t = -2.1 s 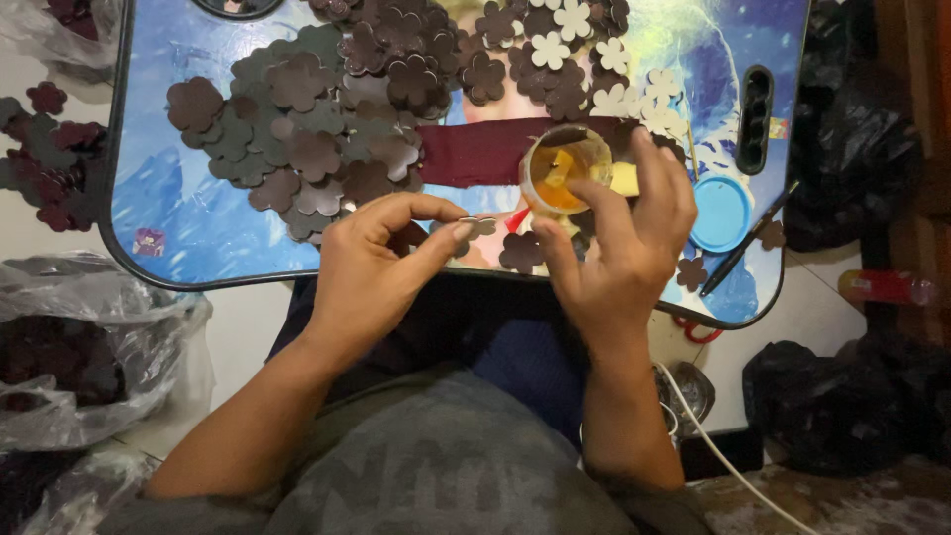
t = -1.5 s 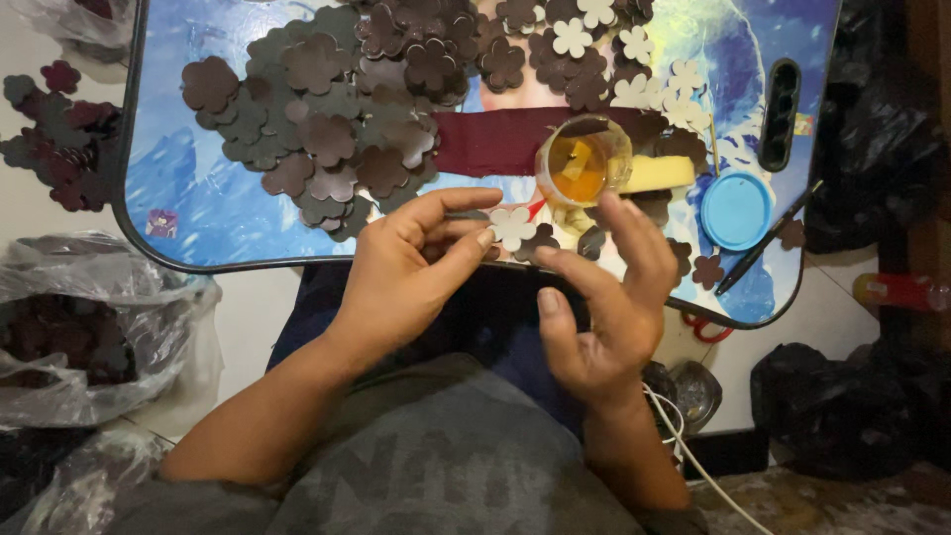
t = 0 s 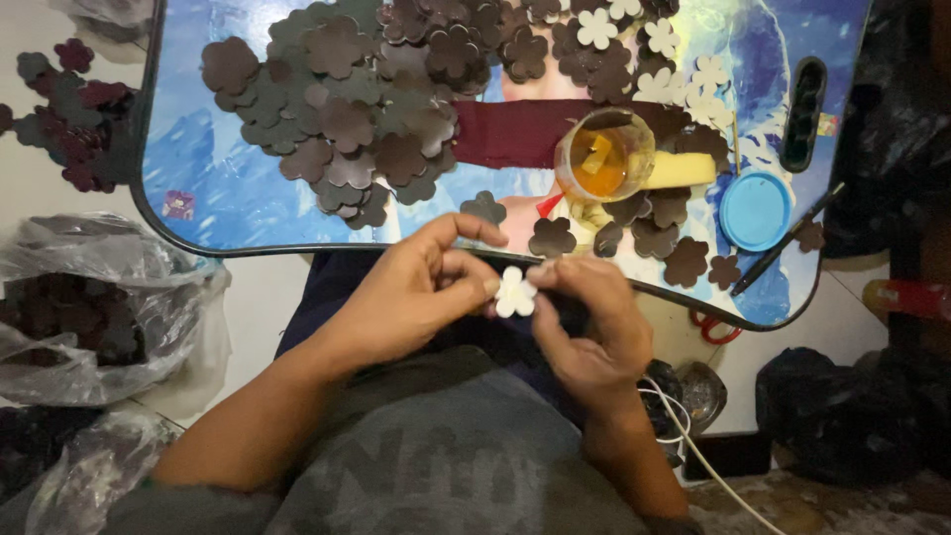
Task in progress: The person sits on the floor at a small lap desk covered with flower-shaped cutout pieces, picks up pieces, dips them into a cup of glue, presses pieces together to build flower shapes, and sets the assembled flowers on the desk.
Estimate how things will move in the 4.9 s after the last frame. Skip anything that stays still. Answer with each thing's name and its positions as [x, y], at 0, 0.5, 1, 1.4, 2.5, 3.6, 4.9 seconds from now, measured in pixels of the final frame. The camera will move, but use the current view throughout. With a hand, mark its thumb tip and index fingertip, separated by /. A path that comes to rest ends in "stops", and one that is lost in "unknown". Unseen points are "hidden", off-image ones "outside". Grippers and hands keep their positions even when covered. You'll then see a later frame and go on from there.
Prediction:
small white-backed brown flower cutout: [514, 293] [514, 309] [550, 298] [561, 290] [512, 315] [504, 297] [516, 300]
large dark flower cutout: [483, 213] [483, 213] [495, 244] [504, 268] [511, 312] [503, 294] [514, 297]
left hand: [489, 285]/[500, 245] [479, 309]/[471, 291] [473, 283]/[485, 262] [468, 268]/[480, 218] [484, 301]/[499, 233] [491, 299]/[481, 219] [493, 334]/[486, 218]
right hand: [537, 296]/[565, 264] [539, 321]/[581, 270] [573, 306]/[625, 251] [587, 295]/[633, 237] [535, 304]/[575, 220] [539, 293]/[596, 212] [540, 295]/[595, 216]

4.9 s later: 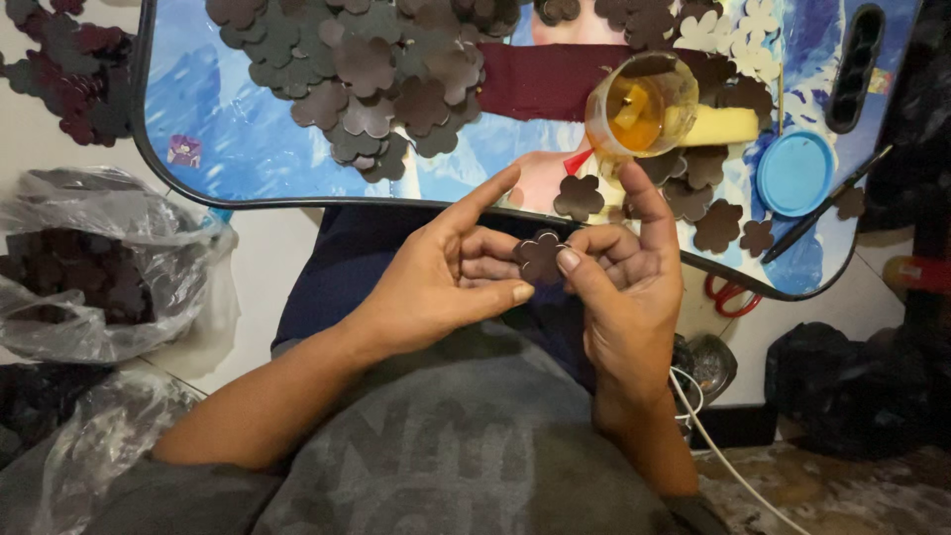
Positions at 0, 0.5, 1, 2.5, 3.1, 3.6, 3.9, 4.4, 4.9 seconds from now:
handful of small white and brown flower cutouts: hidden hidden hidden hidden hidden hidden hidden outside [601, 13]
left hand: [519, 295]/[513, 172] [520, 275]/[509, 174] [523, 266]/[514, 174] [535, 273]/[532, 168] outside outside outside outside unknown
right hand: [569, 255]/[630, 172] [565, 256]/[623, 172] [562, 260]/[619, 175] [561, 273]/[645, 183] [626, 255]/[698, 200] [641, 250]/[701, 207] [637, 252]/[696, 209] [652, 242]/[713, 202] [637, 180]/[697, 138]

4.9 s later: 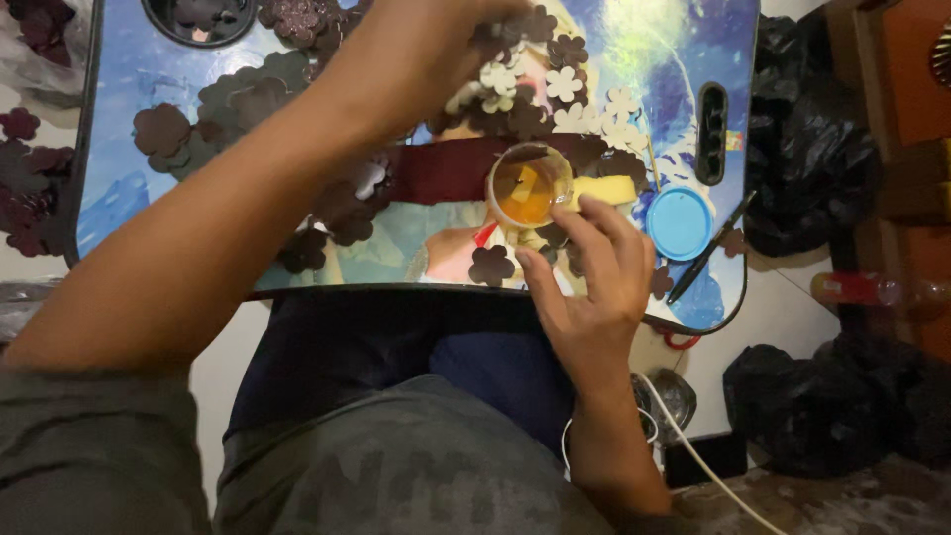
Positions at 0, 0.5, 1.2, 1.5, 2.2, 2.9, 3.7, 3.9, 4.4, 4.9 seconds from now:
handful of small white and brown flower cutouts: [492, 108] [448, 184] stops
small white-backed brown flower cutout: hidden hidden [398, 184] [382, 173] [444, 290] [447, 299] [444, 324] [440, 327] [444, 315] [433, 317]
right hand: [524, 251]/[561, 214] [486, 222]/[529, 188] [486, 252]/[530, 226] [505, 339]/[507, 306] [487, 330]/[462, 306] [474, 325]/[448, 299] [465, 324]/[478, 298] [456, 332]/[478, 299] [467, 325]/[489, 291] [458, 325]/[477, 290]

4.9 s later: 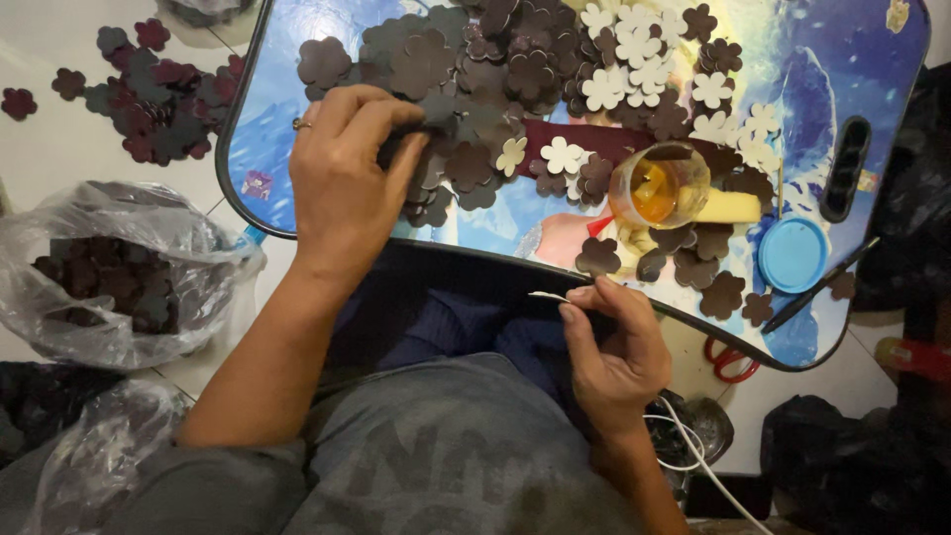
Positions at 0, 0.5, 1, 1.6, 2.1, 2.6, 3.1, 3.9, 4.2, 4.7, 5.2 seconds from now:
small white-backed brown flower cutout: [548, 296] [545, 297] [572, 310] [568, 319] [559, 315] [557, 308] [548, 303] [556, 309] stops
large dark flower cutout: hidden hidden [511, 259] [561, 308] [558, 312] [557, 307] [548, 301] [556, 308] stops
left hand: [421, 140]/[412, 115] [464, 164]/[462, 143] [486, 246]/[480, 218] [537, 302]/[544, 233] [525, 298]/[539, 236] [546, 312]/[534, 232] [539, 300]/[521, 220] [546, 313]/[522, 217] [548, 312]/[525, 214] [548, 306]/[535, 222] [546, 310]/[532, 220]
right hand: [568, 308]/[605, 278] [563, 309]/[600, 278] [599, 322]/[642, 277] [598, 319]/[635, 261] [586, 313]/[632, 254] [580, 309]/[632, 252] [598, 311]/[647, 253] [581, 314]/[626, 251] [584, 314]/[627, 251] [574, 315]/[619, 246] [577, 313]/[619, 248]

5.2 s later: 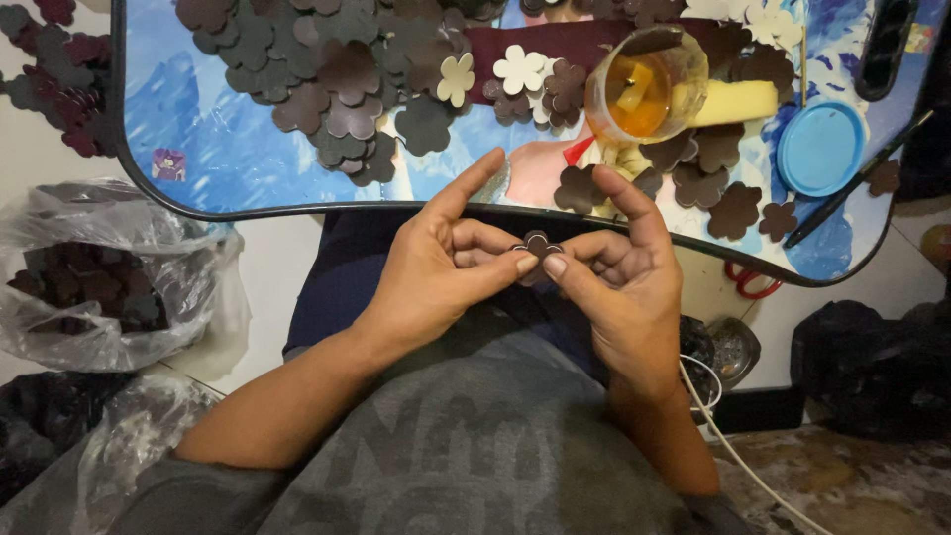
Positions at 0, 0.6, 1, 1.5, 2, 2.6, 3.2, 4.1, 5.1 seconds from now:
small white-backed brown flower cutout: [536, 257] [538, 259] [538, 257] [536, 259] [536, 268] [487, 87] hidden hidden hidden
large dark flower cutout: [536, 256] [538, 257] [538, 256] [536, 258] [536, 266] [487, 87] hidden hidden hidden
small cream-backed brown flower cutout: [456, 79] [456, 79] [456, 79] [456, 79] [456, 79] hidden hidden [495, 98] [563, 217]
left hand: [519, 262]/[494, 157] [519, 265]/[494, 156] [520, 263]/[494, 157] [519, 262]/[496, 160] [508, 248]/[505, 171] [466, 98]/outside [534, 97]/[539, 39] [487, 110]/[485, 75] [536, 221]/[532, 116]
right hand: [556, 260]/[601, 175] [556, 262]/[602, 175] [555, 260]/[602, 174] [554, 264]/[601, 176] [555, 270]/[601, 180] [591, 289]/[678, 174] [633, 166]/[690, 118] [605, 177]/[669, 131] [595, 256]/[576, 221]

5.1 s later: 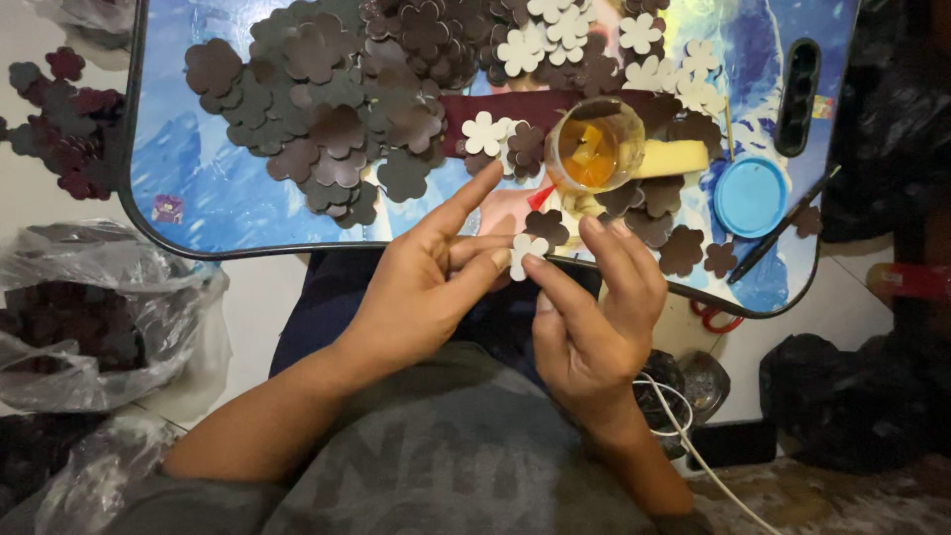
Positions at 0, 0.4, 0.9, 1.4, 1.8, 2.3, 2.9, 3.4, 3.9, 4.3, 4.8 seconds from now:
small cream-backed brown flower cutout: [526, 256] [522, 261] [521, 265] [520, 301] [519, 285] [517, 277] [503, 282] [503, 285] [553, 288] [521, 305] [558, 311]
large dark flower cutout: hidden hidden hidden hidden hidden hidden hidden [326, 111] [496, 264] [508, 290] [505, 292]
left hand: [500, 258]/[496, 169] [494, 255]/[483, 166] [492, 258]/[479, 172] [501, 287]/[526, 225] [445, 240]/[454, 202] [334, 142]/[314, 101] [320, 138]/[319, 150] [318, 131]/[296, 115] [473, 261]/[487, 201] [486, 287]/[502, 220] [486, 288]/[502, 221]
right hand: [553, 290]/[533, 258] [547, 294]/[523, 262] [576, 308]/[562, 283] [535, 299]/[583, 256] [540, 296]/[593, 250] [534, 288]/[581, 240] [520, 292]/[560, 242] [522, 295]/[571, 236] [574, 290]/[625, 220] [545, 299]/[586, 215] [578, 303]/[613, 210]

